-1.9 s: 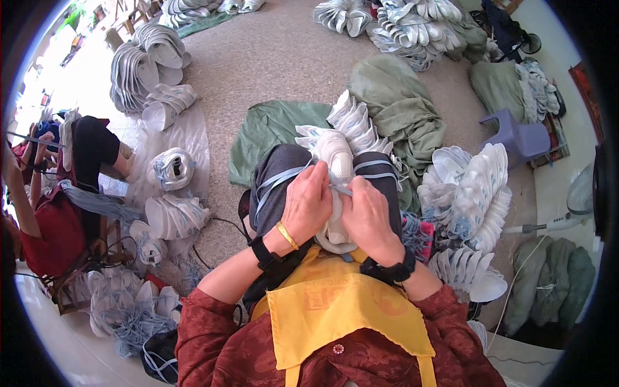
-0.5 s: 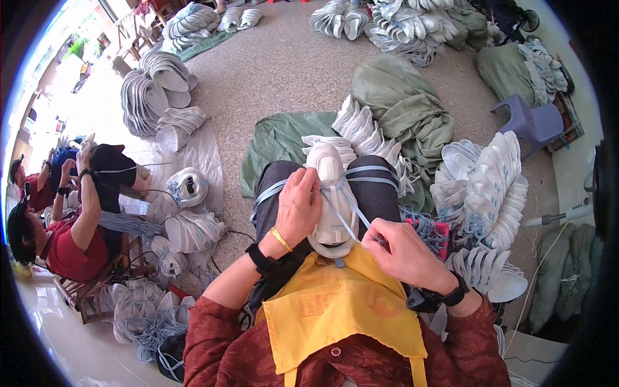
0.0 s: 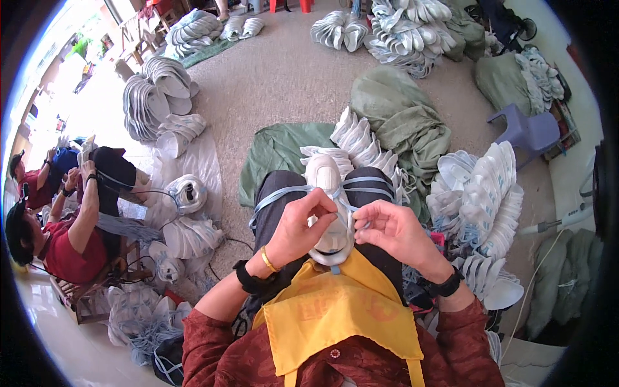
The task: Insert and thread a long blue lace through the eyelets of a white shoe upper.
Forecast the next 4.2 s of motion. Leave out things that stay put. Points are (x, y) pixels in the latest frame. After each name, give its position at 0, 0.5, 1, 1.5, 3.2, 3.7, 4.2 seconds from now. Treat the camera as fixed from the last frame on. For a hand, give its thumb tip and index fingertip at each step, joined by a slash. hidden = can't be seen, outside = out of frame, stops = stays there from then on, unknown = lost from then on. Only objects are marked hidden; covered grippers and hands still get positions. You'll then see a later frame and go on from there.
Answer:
long light blue shoelace: (340, 198) (339, 195) (339, 197) (337, 198) hidden (401, 135) (397, 204)
left hand: (333, 218)/(331, 211) (337, 218)/(332, 215) (340, 214)/(336, 213) (342, 215)/(338, 214) (332, 205)/(329, 182) (336, 186)/(339, 188) (313, 223)/(306, 217)
right hand: (360, 230)/(357, 221) (355, 202)/(354, 202) (347, 199)/(342, 201) (342, 210)/(342, 208) unknown

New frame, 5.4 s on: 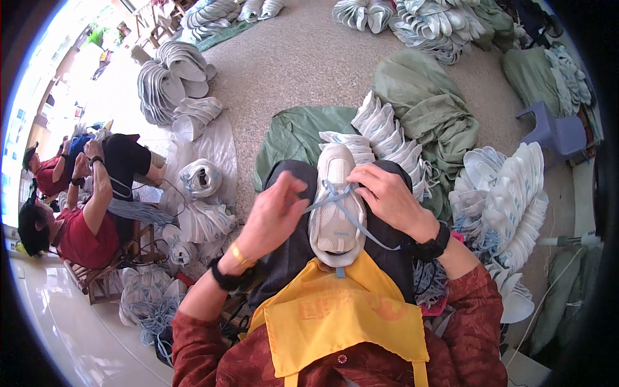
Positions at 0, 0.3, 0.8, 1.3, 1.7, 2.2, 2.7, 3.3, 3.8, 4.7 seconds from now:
left hand: (300, 202)/(299, 191) (325, 187)/(324, 174) (323, 191)/(319, 187) (326, 193)/(317, 193) (326, 192)/(318, 192) (326, 196)/(320, 191) (326, 191)/(321, 186) (323, 185)/(322, 180) (320, 186)/(322, 181) (319, 217)/(311, 212)
right hand: (359, 190)/(354, 180) (359, 190)/(358, 184) (356, 189)/(354, 183) (352, 193)/(351, 187) (354, 188)/(352, 185) (353, 183)/(351, 178) (355, 177)/(353, 172) (362, 226)/(366, 223) (388, 232)/(389, 230) (358, 214)/(362, 209)

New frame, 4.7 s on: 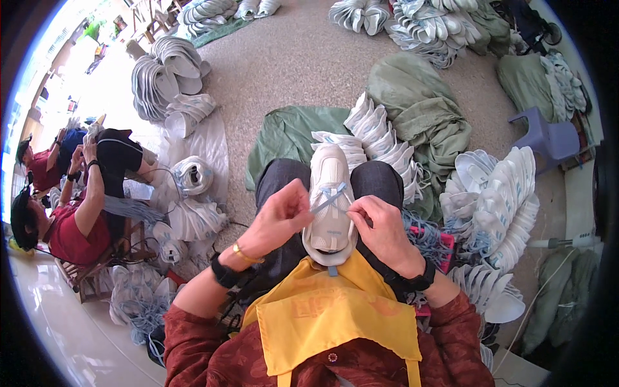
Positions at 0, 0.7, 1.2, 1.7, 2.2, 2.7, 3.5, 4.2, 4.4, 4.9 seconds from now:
long light blue shoelace: (331, 197) (331, 198) (328, 195) (327, 198) (325, 190) (319, 181) (328, 194) stops
left hand: (312, 216)/(304, 211) (307, 220)/(300, 217) (316, 214)/(305, 211) (299, 222)/(293, 216) (305, 185)/(299, 181) (301, 182)/(295, 177) (240, 222)/(235, 221) (141, 233)/(135, 231) (128, 236)/(124, 235) (99, 242)/(97, 243)
right hand: (350, 214)/(355, 209) (353, 197)/(354, 190) (346, 192)/(342, 186) (348, 207)/(353, 203) (340, 196)/(341, 191) (338, 191)/(337, 189) (430, 208)/(428, 203) (525, 221)/(523, 212) (527, 222)/(525, 213) (537, 230)/(536, 222)

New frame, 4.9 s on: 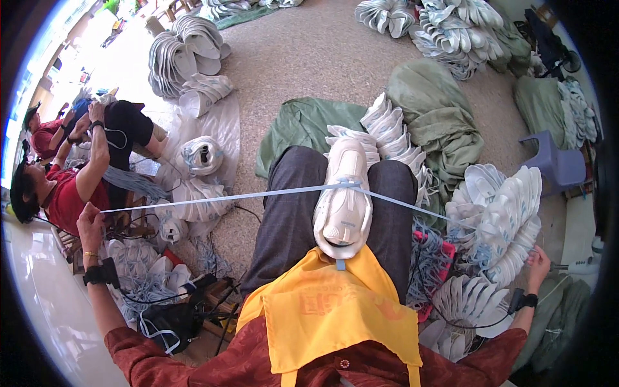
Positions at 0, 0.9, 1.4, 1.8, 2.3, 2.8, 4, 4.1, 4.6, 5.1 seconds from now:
left hand: (99, 212)/(97, 214) (103, 176)/(101, 178) (273, 239)/(270, 239) (319, 218)/(318, 216) (320, 214)/(316, 213) (322, 198)/(318, 197) (328, 187)/(323, 187) (328, 187)/(323, 187) (328, 189)/(321, 188) (334, 183)/(325, 181)
right hand: (537, 251)/(536, 243) (524, 221)/(521, 225) (409, 232)/(398, 228) (374, 210)/(371, 204) (376, 197)/(375, 199) (374, 189)/(370, 184) (366, 190)/(369, 189) (366, 190)/(369, 188) (366, 190)/(368, 188) (369, 189)/(377, 188)

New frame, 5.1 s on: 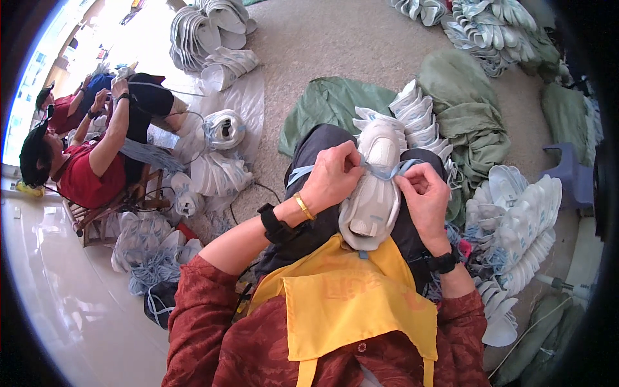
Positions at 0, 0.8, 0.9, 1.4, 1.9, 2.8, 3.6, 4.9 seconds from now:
long light blue shoelace: (379, 171) (377, 172) (377, 173) (396, 171) (405, 165) (375, 174) (371, 174) (366, 171)
left hand: (362, 168)/(353, 165) (363, 173)/(353, 165) (363, 172)/(353, 164) (383, 191)/(381, 183) (388, 190)/(395, 180) (360, 194)/(361, 172) (356, 180)/(359, 164) (355, 175)/(358, 165)
right hand: (398, 177)/(406, 177) (392, 193)/(399, 180) (394, 194)/(399, 180) (399, 192)/(399, 182) (400, 190)/(403, 183) (388, 179)/(391, 183) (368, 180)/(373, 173) (361, 179)/(368, 177)

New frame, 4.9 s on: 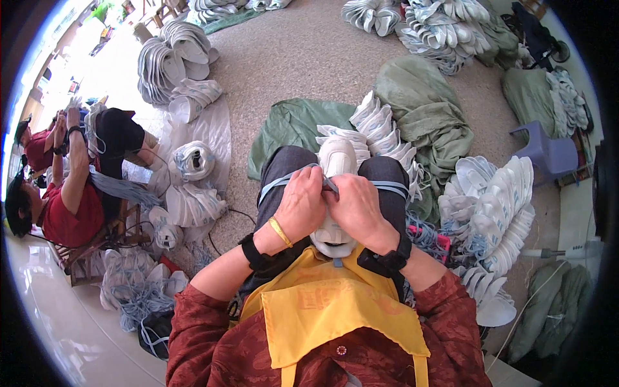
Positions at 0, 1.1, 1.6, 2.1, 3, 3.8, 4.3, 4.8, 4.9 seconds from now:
long light blue shoelace: (330, 184) (340, 189) (379, 200) (368, 187) (367, 187) (345, 183) (339, 186) stops
left hand: (320, 189)/(321, 180) (317, 188)/(316, 182) (361, 216)/(362, 201) (360, 197)/(358, 196) (359, 202)/(356, 200) (337, 182)/(333, 182) (147, 204)/(141, 218) (220, 206)/(214, 203) (278, 199)/(272, 189)
right hand: (326, 192)/(333, 189) (355, 203)/(358, 204) (410, 211)/(414, 218) (386, 178)/(373, 176) (379, 166)/(361, 164) (350, 201)/(349, 194) (459, 219)/(456, 224) (480, 219)/(476, 219) (449, 208)/(446, 205)

